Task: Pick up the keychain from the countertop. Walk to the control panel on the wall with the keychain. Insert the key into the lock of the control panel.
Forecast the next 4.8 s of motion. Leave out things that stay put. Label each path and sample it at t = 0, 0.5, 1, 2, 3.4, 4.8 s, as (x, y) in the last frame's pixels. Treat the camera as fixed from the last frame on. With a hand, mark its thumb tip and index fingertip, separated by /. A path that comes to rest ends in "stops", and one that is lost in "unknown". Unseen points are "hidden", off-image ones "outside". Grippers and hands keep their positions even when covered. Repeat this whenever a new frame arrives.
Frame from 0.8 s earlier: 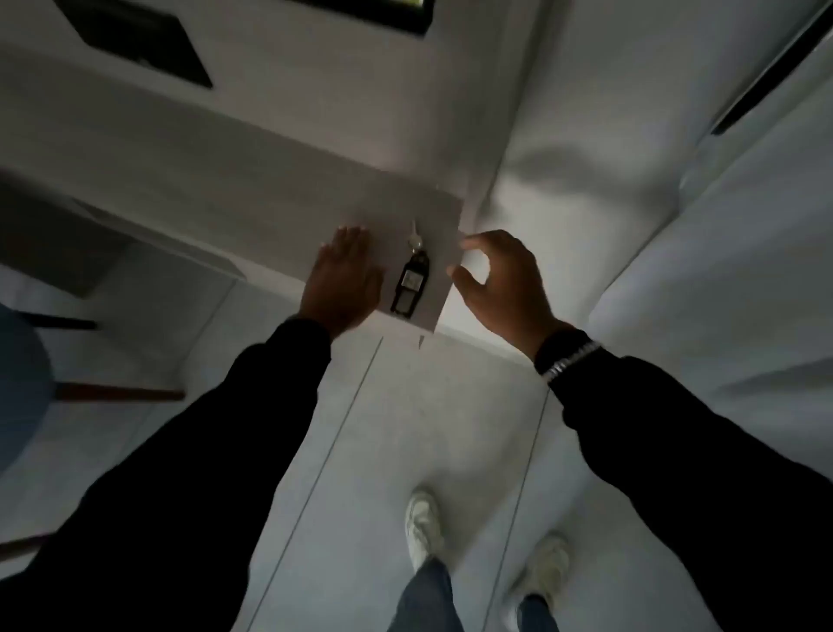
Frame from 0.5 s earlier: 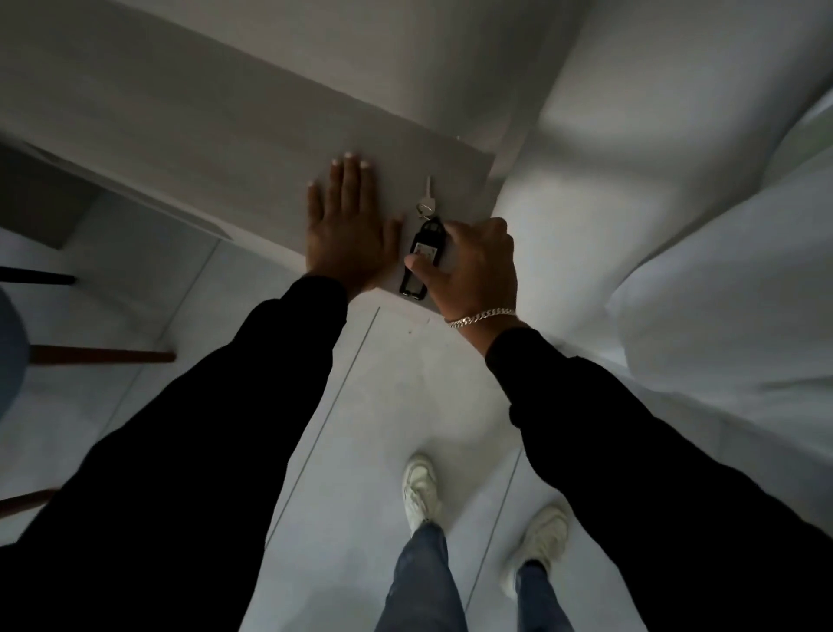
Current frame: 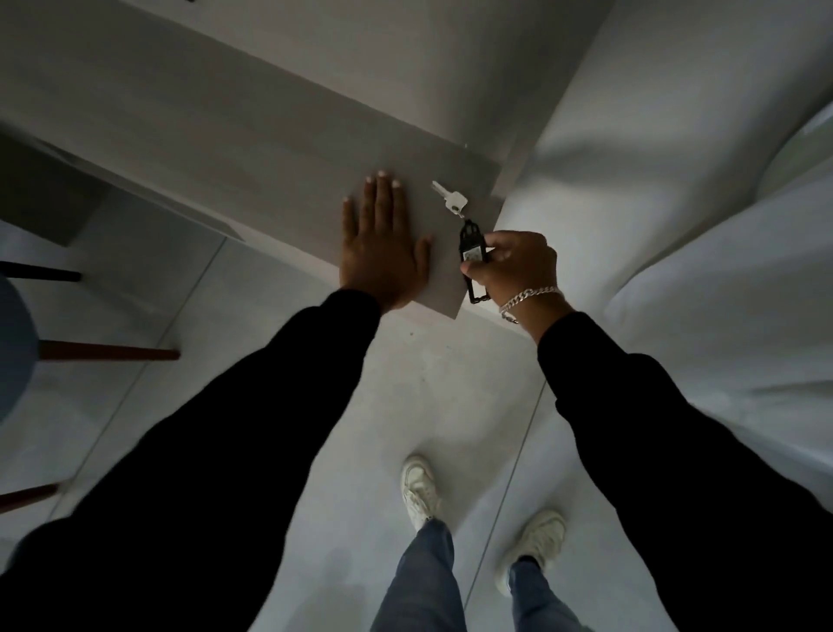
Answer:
key with black tag keychain: (472, 251) (558, 293) outside hidden hidden hidden
left hand: (426, 233)/(389, 187) (444, 256)/(429, 201) outside unknown
right hand: (465, 264)/(474, 262) (560, 289)/(558, 285) outside unknown

